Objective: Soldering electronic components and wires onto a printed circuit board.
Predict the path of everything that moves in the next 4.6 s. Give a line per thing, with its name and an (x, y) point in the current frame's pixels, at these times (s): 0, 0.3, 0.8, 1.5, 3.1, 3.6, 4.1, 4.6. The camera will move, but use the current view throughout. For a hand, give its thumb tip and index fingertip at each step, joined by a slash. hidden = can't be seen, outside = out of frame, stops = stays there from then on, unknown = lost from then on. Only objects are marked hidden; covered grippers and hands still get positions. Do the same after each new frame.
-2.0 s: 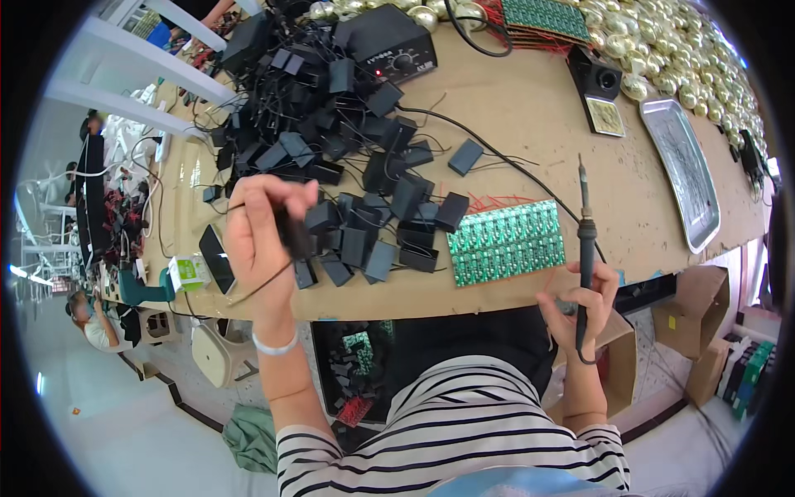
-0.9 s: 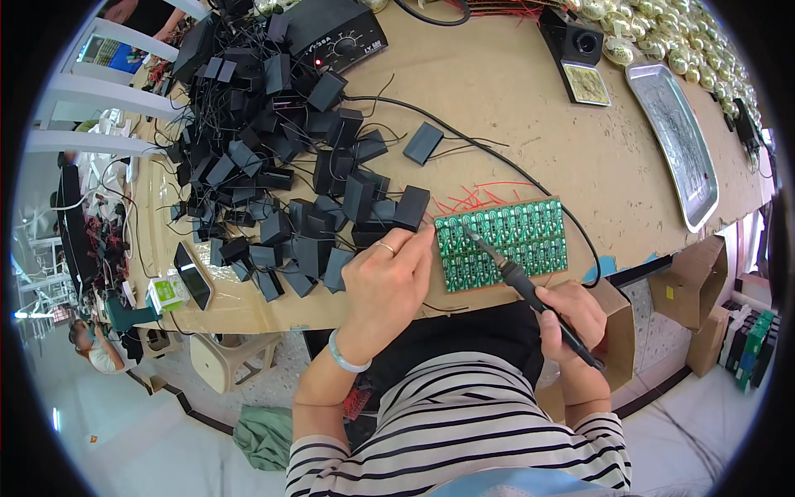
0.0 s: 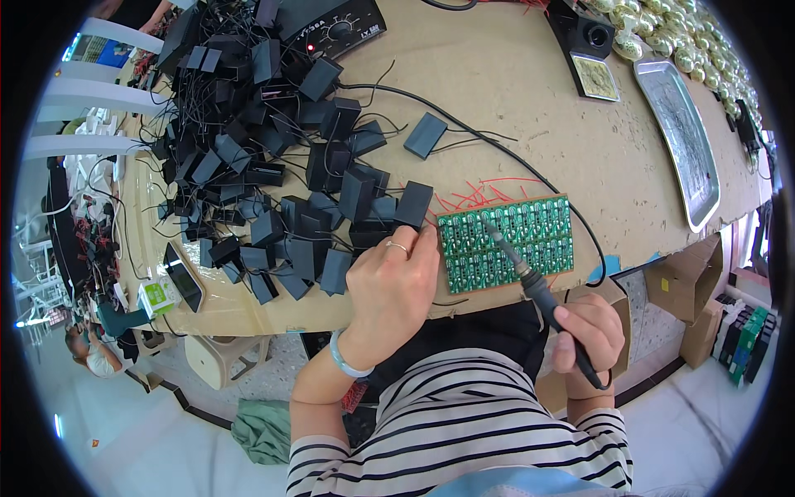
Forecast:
soldering iron: (542, 294) (548, 298) (551, 306) (518, 305) (506, 315) (548, 313) stops
left hand: (424, 249)/(428, 235) (423, 250)/(428, 232) (446, 323)/(454, 306) (424, 261)/(436, 248) (440, 268)/(441, 259) (439, 267)/(442, 256) (435, 266)/(436, 255) (342, 229)/(312, 226)
right hand: (557, 325)/(557, 309) (566, 328)/(568, 309) (570, 340)/(572, 321) (539, 328)/(536, 316) (515, 354)/(518, 333) (559, 346)/(562, 331) (562, 347)/(563, 331) (565, 348)/(569, 329)

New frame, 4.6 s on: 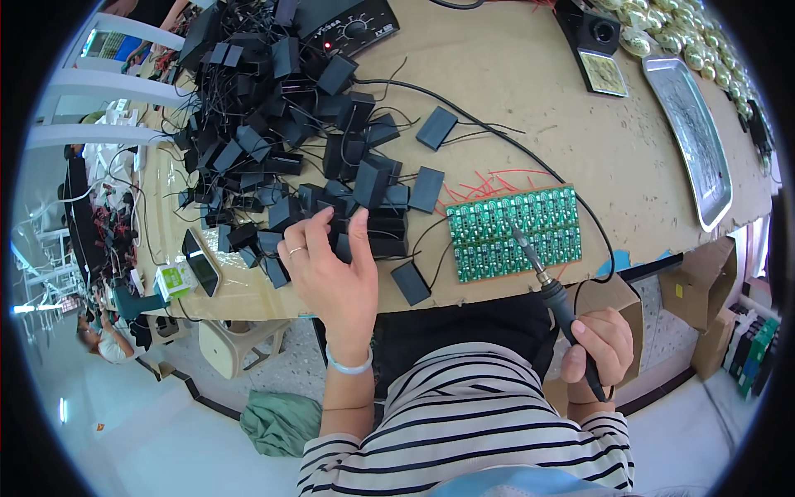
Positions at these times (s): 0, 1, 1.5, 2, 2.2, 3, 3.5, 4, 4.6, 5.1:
soldering iron: (559, 304) (548, 290) (527, 277) (515, 284) (516, 286) (557, 305) (532, 304) (519, 305) (562, 307) (567, 307)
left hand: (357, 216)/(328, 212) (435, 215)/(436, 178) (448, 222)/(452, 214) (447, 229)/(452, 219) (448, 230)/(454, 221) (438, 252)/(444, 227) (450, 249)/(461, 231) (455, 246)/(463, 232) (454, 246)/(462, 232) (460, 235)/(458, 218)
right hand: (571, 341)/(575, 321) (565, 320)/(564, 303) (548, 307)/(546, 288) (531, 315)/(526, 300) (525, 325)/(524, 305) (571, 335)/(570, 321) (549, 332)/(546, 316) (533, 335)/(531, 320) (573, 338)/(573, 325) (577, 346)/(577, 325)

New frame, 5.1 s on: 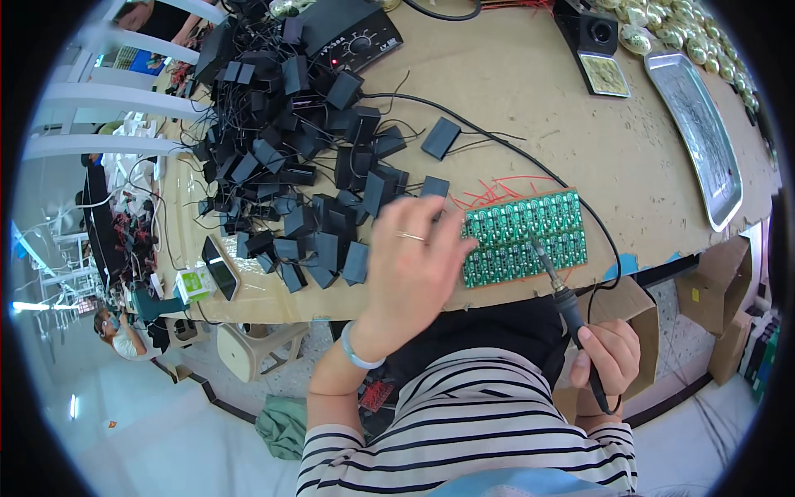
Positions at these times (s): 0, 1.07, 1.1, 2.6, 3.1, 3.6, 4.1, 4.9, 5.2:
soldering iron: (570, 311) (540, 280) (540, 280) (567, 295) (548, 303) (536, 304) (561, 310) stops
left hand: (463, 241)/(461, 224) (457, 227)/(479, 208) (457, 227)/(479, 208) (420, 180)/(390, 151) (464, 250)/(475, 235) (469, 253)/(478, 238) (467, 254)/(476, 238) (452, 230)/(434, 220) (372, 192)/(357, 218)
right hand: (580, 349)/(581, 329) (560, 310)/(557, 293) (558, 309)/(556, 292) (579, 328)/(581, 311) (567, 331)/(564, 315) (553, 332)/(549, 317) (576, 343)/(574, 329) (579, 345)/(581, 329) (580, 342)/(581, 326)

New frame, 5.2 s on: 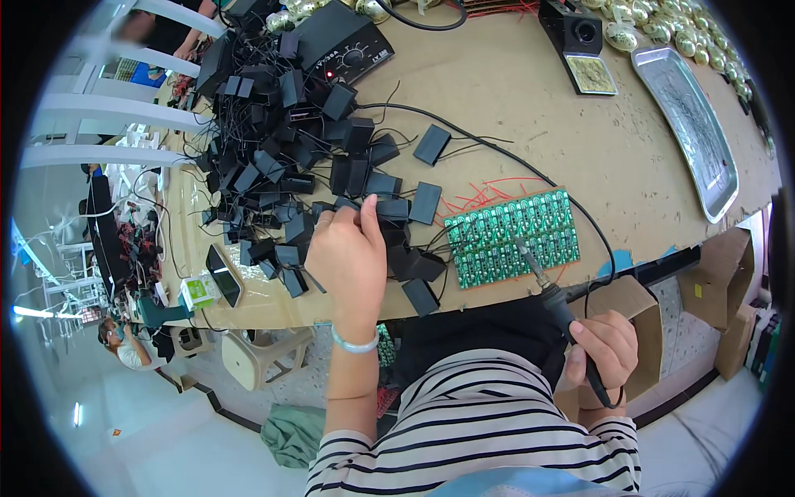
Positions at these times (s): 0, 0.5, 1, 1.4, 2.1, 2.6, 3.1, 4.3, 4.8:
soldering iron: (559, 307) (559, 298) (542, 277) (539, 276) (539, 282) (569, 301) (573, 304) (550, 275) (538, 281)
black box capacitor with leads: (425, 203) (445, 194) hidden hidden hidden hidden (438, 184) hidden hidden
left hand: (369, 199)/(355, 224) (453, 209)/(463, 200) (462, 223)/(470, 219) (474, 216)/(473, 211) (477, 214)/(469, 215) (476, 217)/(470, 215) (443, 203)/(441, 195) (483, 209)/(489, 203) (486, 208)/(490, 203)
right hand: (575, 338)/(574, 322) (575, 325)/(573, 310) (561, 304)/(557, 288) (559, 304)/(555, 288) (560, 309)/(555, 293) (584, 332)/(585, 317) (589, 332)/(590, 320) (569, 304)/(566, 288) (554, 307)/(549, 297)

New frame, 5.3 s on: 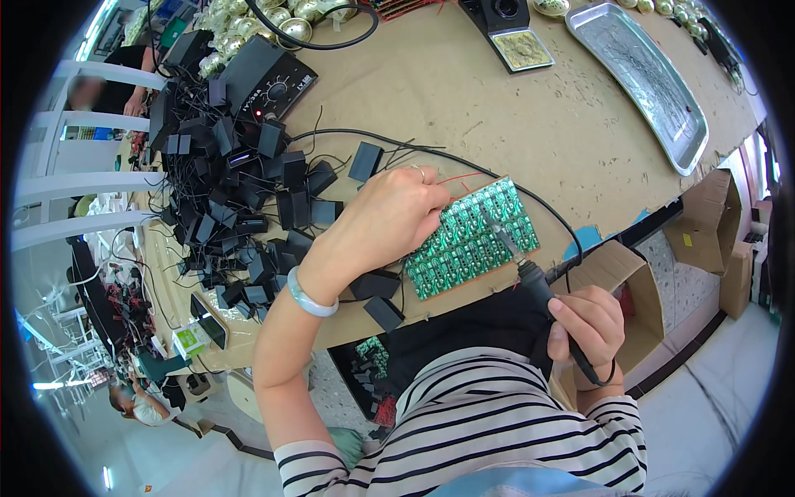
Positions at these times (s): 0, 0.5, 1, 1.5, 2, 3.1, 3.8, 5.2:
soldering iron: (537, 283) (544, 289) (537, 293) (515, 295) (505, 295) (529, 296) (539, 290) (554, 286)
left hand: (435, 214)/(435, 210) (383, 207)/(401, 190) (391, 245)/(399, 231) (421, 247)/(431, 240) (418, 247)/(427, 237) (421, 251)/(426, 240) (427, 231)/(426, 213) (383, 166)/(379, 148)
right hand: (558, 317)/(553, 298) (562, 320)/(559, 306) (557, 324)/(552, 311) (540, 322)/(534, 308) (530, 319)/(522, 306) (548, 326)/(541, 312) (556, 321)/(552, 305) (569, 321)/(568, 304)

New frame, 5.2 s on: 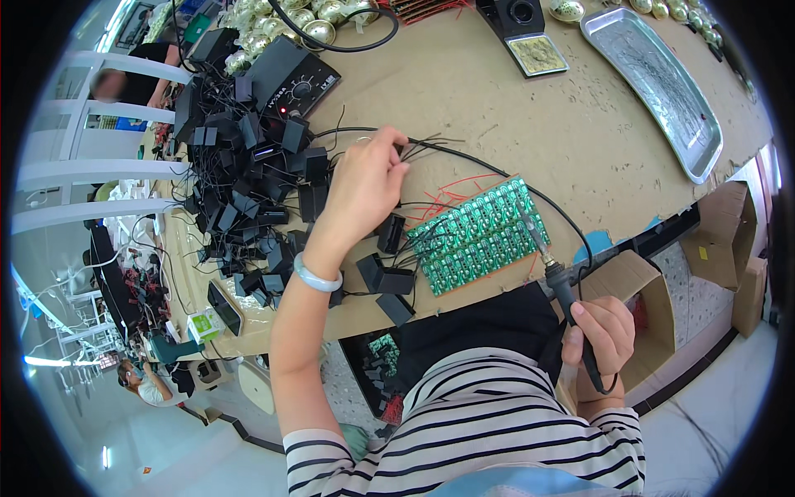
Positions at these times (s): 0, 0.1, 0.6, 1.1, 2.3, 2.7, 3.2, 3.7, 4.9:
soldering iron: (562, 287) (563, 287) (552, 296) (531, 295) (555, 292) (549, 294) (527, 298) (558, 285) (524, 267)
left hand: (402, 165)/(398, 147) (385, 159)/(388, 143) (423, 225)/(445, 203) (452, 237)/(455, 230) (448, 240)/(453, 235) (448, 239)/(452, 235) (453, 235)/(455, 229) (437, 146)/(439, 128) (448, 207)/(452, 200)
right hand: (575, 322)/(575, 305) (576, 322)/(577, 305) (567, 329)/(566, 311) (552, 319)/(546, 305) (571, 324)/(568, 308) (567, 326)/(564, 311) (549, 324)/(541, 310) (573, 317)/(572, 299) (546, 295)/(538, 278)

